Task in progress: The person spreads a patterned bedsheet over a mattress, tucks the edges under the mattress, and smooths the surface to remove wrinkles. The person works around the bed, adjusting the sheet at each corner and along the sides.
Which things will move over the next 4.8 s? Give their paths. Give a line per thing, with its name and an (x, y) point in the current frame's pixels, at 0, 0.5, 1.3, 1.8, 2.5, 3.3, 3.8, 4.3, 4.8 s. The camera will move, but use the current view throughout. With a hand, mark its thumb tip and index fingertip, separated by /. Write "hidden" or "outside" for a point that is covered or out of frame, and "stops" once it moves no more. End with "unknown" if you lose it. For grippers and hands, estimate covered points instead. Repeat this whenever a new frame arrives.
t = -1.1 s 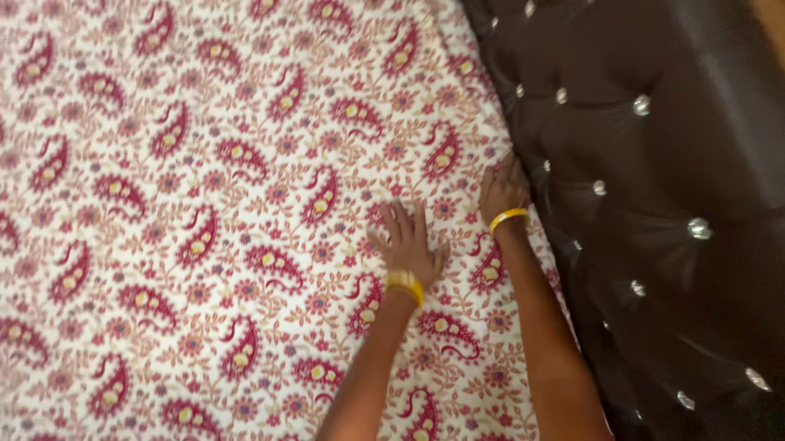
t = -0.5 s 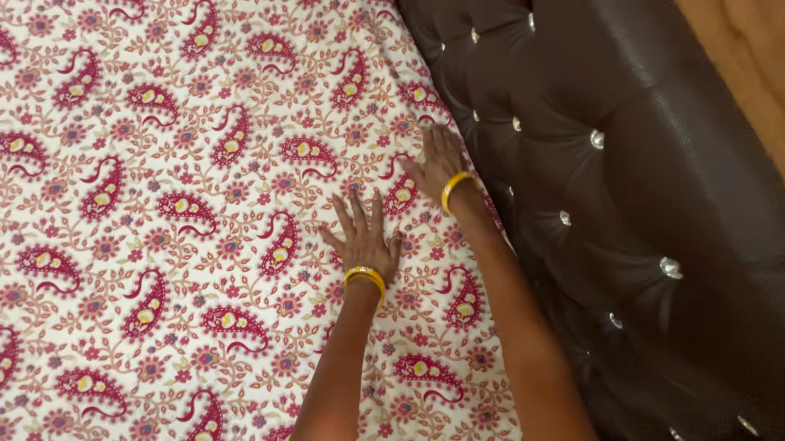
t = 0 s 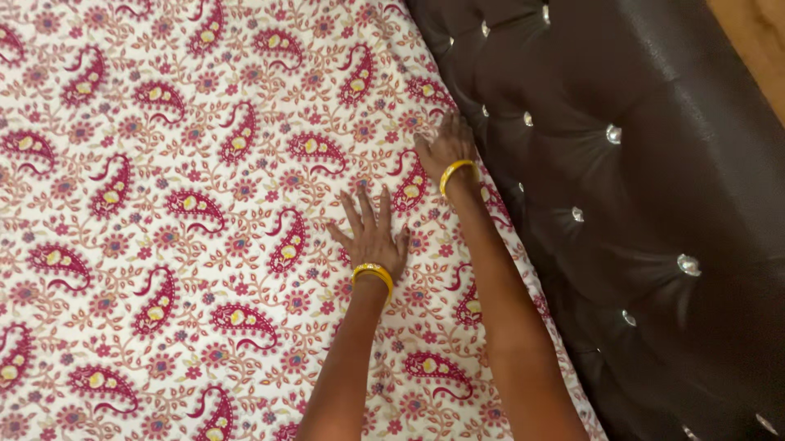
white and pink paisley bedsheet: (249, 220) (247, 227) (291, 293) (322, 398) (329, 394) outside outside outside outside
left hand: (404, 234)/(381, 191) (401, 231)/(378, 190) (409, 243)/(383, 204) outside/(500, 400) outside outside outside outside outside
right hand: (418, 139)/(450, 114) (441, 171)/(461, 141) (497, 317)/(517, 284) (516, 350)/(536, 322) outside outside outside outside outside

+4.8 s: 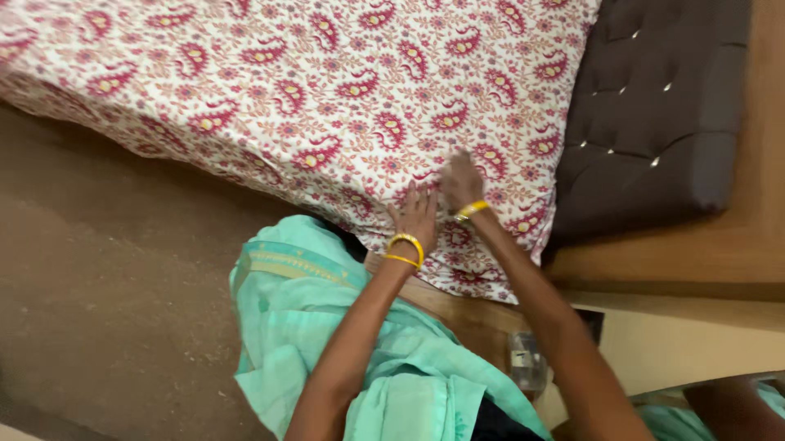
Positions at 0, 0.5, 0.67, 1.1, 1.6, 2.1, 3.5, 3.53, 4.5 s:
white and pink paisley bedsheet: (325, 104) (357, 87) (365, 95) (373, 96) (386, 76) (398, 88) (424, 75) (424, 75) (435, 110)
left hand: (431, 225)/(430, 188) (444, 197)/(429, 164) (455, 195)/(433, 167) (464, 209)/(473, 210) (454, 207)/(468, 212) (462, 195)/(476, 193) (455, 215)/(468, 212) (455, 215)/(468, 212) (461, 211)/(475, 211)
right hand: (446, 171)/(455, 163) (532, 183)/(551, 173) (536, 186)/(553, 176) (542, 203)/(554, 193) (552, 198)/(561, 190) (554, 218)/(558, 210) (536, 240)/(534, 226) (534, 239)/(532, 225) (545, 263)/(539, 251)

